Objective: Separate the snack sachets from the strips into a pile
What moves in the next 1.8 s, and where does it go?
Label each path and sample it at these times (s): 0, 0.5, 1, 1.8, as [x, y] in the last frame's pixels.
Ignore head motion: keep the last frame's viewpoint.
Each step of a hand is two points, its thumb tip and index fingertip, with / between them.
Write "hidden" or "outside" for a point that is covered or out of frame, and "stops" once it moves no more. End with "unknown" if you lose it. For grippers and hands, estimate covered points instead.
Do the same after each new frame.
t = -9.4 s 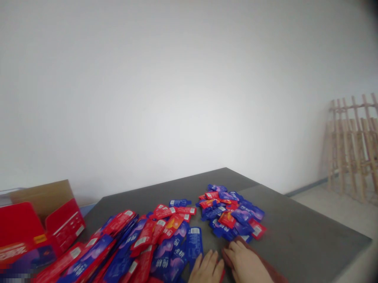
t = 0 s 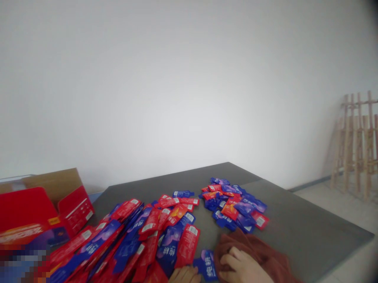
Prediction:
brown cloth: [255, 252] [252, 248] [269, 248] [268, 248]
blue snack sachet: hidden [208, 266] [227, 261] hidden
right hand: [221, 282]/[219, 278] [215, 268]/[209, 264] [238, 254]/[230, 257] [239, 257]/[228, 255]

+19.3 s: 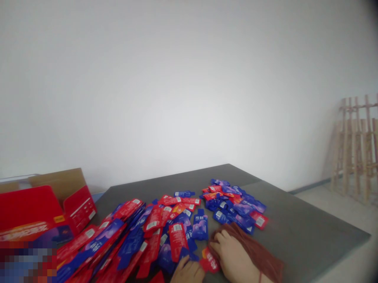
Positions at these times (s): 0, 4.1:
brown cloth: [253, 250] [274, 253]
left hand: [201, 269]/[202, 275] [224, 268]/[217, 244]
right hand: [219, 250]/[212, 251] [243, 249]/[231, 246]

